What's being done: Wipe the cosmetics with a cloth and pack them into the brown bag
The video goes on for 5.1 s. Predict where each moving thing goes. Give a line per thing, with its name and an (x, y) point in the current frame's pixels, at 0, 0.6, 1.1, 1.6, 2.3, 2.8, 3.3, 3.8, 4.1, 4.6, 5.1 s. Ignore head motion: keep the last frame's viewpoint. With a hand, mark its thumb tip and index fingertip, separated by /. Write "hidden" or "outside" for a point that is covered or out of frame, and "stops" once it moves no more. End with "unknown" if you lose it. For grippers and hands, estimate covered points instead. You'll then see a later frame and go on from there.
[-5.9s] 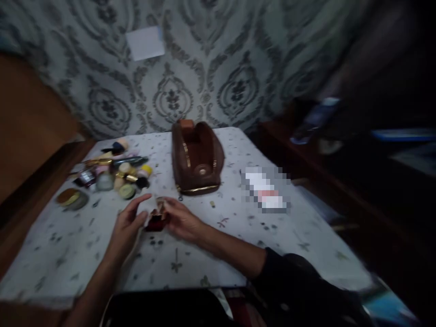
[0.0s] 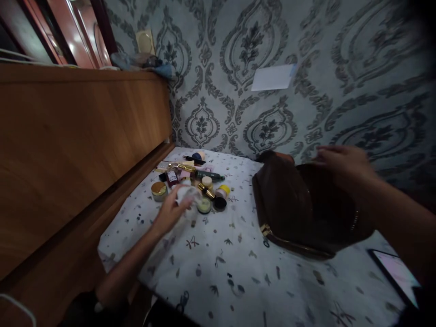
white wiping cloth: (186, 195) (163, 186) (171, 197) (168, 204) (170, 177) (180, 190) (191, 206) (207, 227) (210, 225) (198, 222) (186, 227)
frosted jar with gold lid: (159, 191) hidden hidden (181, 200) (195, 226) (198, 231) (201, 230) (213, 233) (209, 235) (202, 237) (195, 237)
left hand: (192, 195)/(191, 190) (168, 192)/(168, 182) (172, 214)/(174, 203) (169, 218)/(172, 206) (174, 177)/(177, 175) (181, 172)/(184, 167) (186, 179)/(190, 178) (205, 236)/(213, 222) (208, 236)/(215, 223) (203, 225)/(200, 223) (193, 213)/(189, 225)
right hand: (324, 136)/(320, 138) (194, 215)/(188, 211) (178, 185)/(185, 179) (181, 207)/(178, 199) (186, 240)/(194, 214) (191, 245)/(196, 219) (194, 244)/(199, 219) (196, 239)/(203, 215) (194, 240)/(198, 218) (194, 244)/(197, 220) (187, 251)/(195, 224)

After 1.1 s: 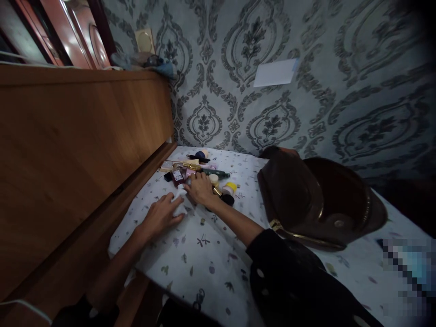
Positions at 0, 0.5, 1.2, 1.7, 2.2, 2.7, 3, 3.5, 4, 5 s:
white wiping cloth: (179, 196) (176, 203) (177, 177) (188, 189) (202, 204) (220, 225) (221, 223) (209, 220) (197, 226) (215, 222)
frosted jar with gold lid: hidden (188, 199) (206, 224) (209, 229) (212, 228) (225, 231) (220, 232) (213, 234) (206, 235) (215, 235)
left hand: (181, 213)/(183, 203) (179, 217)/(180, 205) (182, 177)/(184, 174) (187, 171)/(190, 166) (193, 178)/(196, 176) (218, 234)/(225, 219) (221, 233)/(226, 221) (214, 223)/(210, 221) (203, 212)/(200, 224) (213, 242)/(230, 223)
right hand: (185, 184)/(191, 178) (190, 206)/(186, 198) (199, 238)/(204, 212) (204, 243)/(207, 217) (208, 243)/(210, 217) (209, 237)/(214, 213) (207, 238)/(208, 216) (206, 242)/(208, 218) (200, 249)/(206, 222) (207, 241)/(214, 226)

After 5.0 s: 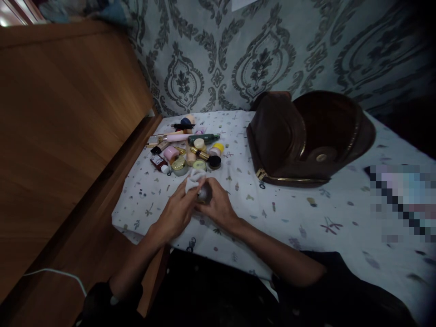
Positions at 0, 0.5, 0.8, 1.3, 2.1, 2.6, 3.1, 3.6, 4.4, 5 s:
white wiping cloth: (193, 181) (195, 180) (193, 191) (205, 194) (180, 189) (184, 182) (188, 194) (191, 193) (183, 194) (188, 196)
frosted jar with gold lid: (202, 193) (205, 191) (202, 185) (198, 187) (193, 189) (196, 199) (198, 198) (199, 194) (200, 194) (200, 189)
left hand: (195, 198)/(207, 178) (199, 192)/(200, 172) (195, 198)/(191, 176) (205, 207)/(215, 192) (178, 178)/(186, 176) (184, 178)/(184, 173) (188, 193)/(194, 190) (193, 201)/(196, 194) (190, 176)/(191, 190) (194, 187)/(201, 189)
right hand: (193, 200)/(198, 186) (194, 198)/(200, 185) (197, 194)/(204, 181) (200, 196)/(202, 187) (190, 197)/(190, 183) (195, 208)/(197, 189) (197, 209)/(199, 190) (199, 204)/(200, 186) (207, 198)/(204, 181) (203, 200)/(208, 180)

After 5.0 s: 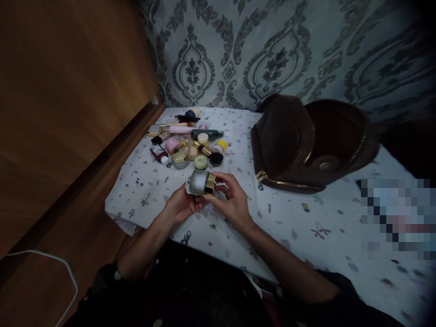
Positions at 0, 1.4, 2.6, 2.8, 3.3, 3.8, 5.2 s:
white wiping cloth: (188, 189) (190, 176) (192, 188) (189, 204) (193, 200) (204, 178) (234, 190)
frosted jar with gold lid: (202, 183) (202, 193) (199, 201) (201, 192) (205, 186) (222, 182) hidden
left hand: (194, 181)/(202, 184) (199, 176)/(196, 180) (206, 189)/(206, 192) (196, 177)/(207, 189) (203, 186)/(205, 200) (211, 178)/(209, 163) (237, 178)/(238, 175)
right hand: (204, 195)/(211, 175) (200, 203)/(200, 185) (204, 206)/(203, 185) (208, 201)/(207, 179) (207, 197)/(209, 178) (216, 189)/(220, 166) (283, 130)/(285, 125)

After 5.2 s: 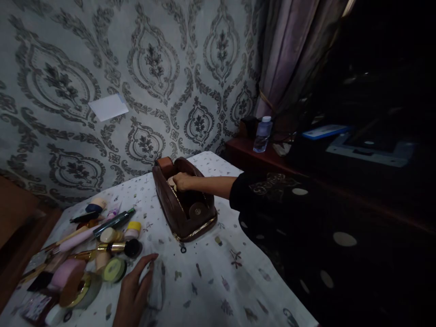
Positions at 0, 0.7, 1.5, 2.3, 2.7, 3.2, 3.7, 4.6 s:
white wiping cloth: (155, 283) (154, 283) (153, 283) (116, 306) (117, 312) outside (57, 325) outside
frosted jar with gold lid: (82, 290) (82, 290) (82, 290) (85, 283) (95, 276) (101, 282) (95, 311) (111, 304)
left hand: (150, 266)/(156, 256) (150, 264)/(155, 256) (147, 268)/(156, 256) (112, 322)/(123, 296) outside/(120, 303) outside/(14, 319) (41, 320)/(81, 284) (88, 291)/(115, 295)
right hand: (170, 188)/(171, 183) (172, 189)/(173, 183) (142, 178)/(155, 188) (64, 283)/(66, 274) (70, 306)/(67, 281) (57, 324)/(77, 282) outside/(68, 304) outside/(74, 311)

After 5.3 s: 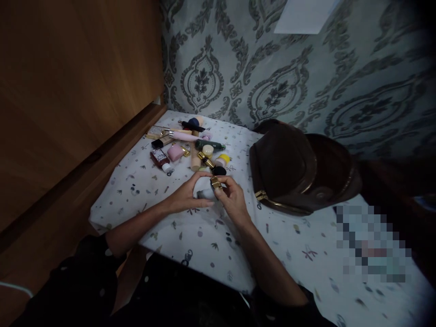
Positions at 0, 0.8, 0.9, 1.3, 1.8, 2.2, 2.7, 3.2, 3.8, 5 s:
white wiping cloth: (200, 185) (200, 182) (201, 184) (193, 176) (205, 186) (212, 183) (214, 185) (205, 187) (192, 185) hidden
frosted jar with gold lid: (210, 188) (213, 185) (212, 185) (207, 178) (221, 177) (228, 175) (226, 187) (216, 191) (217, 183) (214, 184)
left hand: (214, 206)/(212, 177) (212, 191)/(210, 170) (214, 202)/(208, 169) (208, 184)/(206, 166) (208, 191)/(208, 167) (205, 193)/(221, 176) (203, 193)/(226, 186) (203, 175)/(211, 172) (194, 177)/(199, 178) unknown
right hand: (213, 187)/(214, 183) (210, 186)/(219, 178) (210, 186)/(219, 178) (216, 181)/(211, 172) (216, 181)/(224, 175) (220, 181)/(226, 173) (212, 191)/(216, 171) (199, 201)/(212, 168) (205, 193)/(217, 170) (208, 196)/(213, 171)

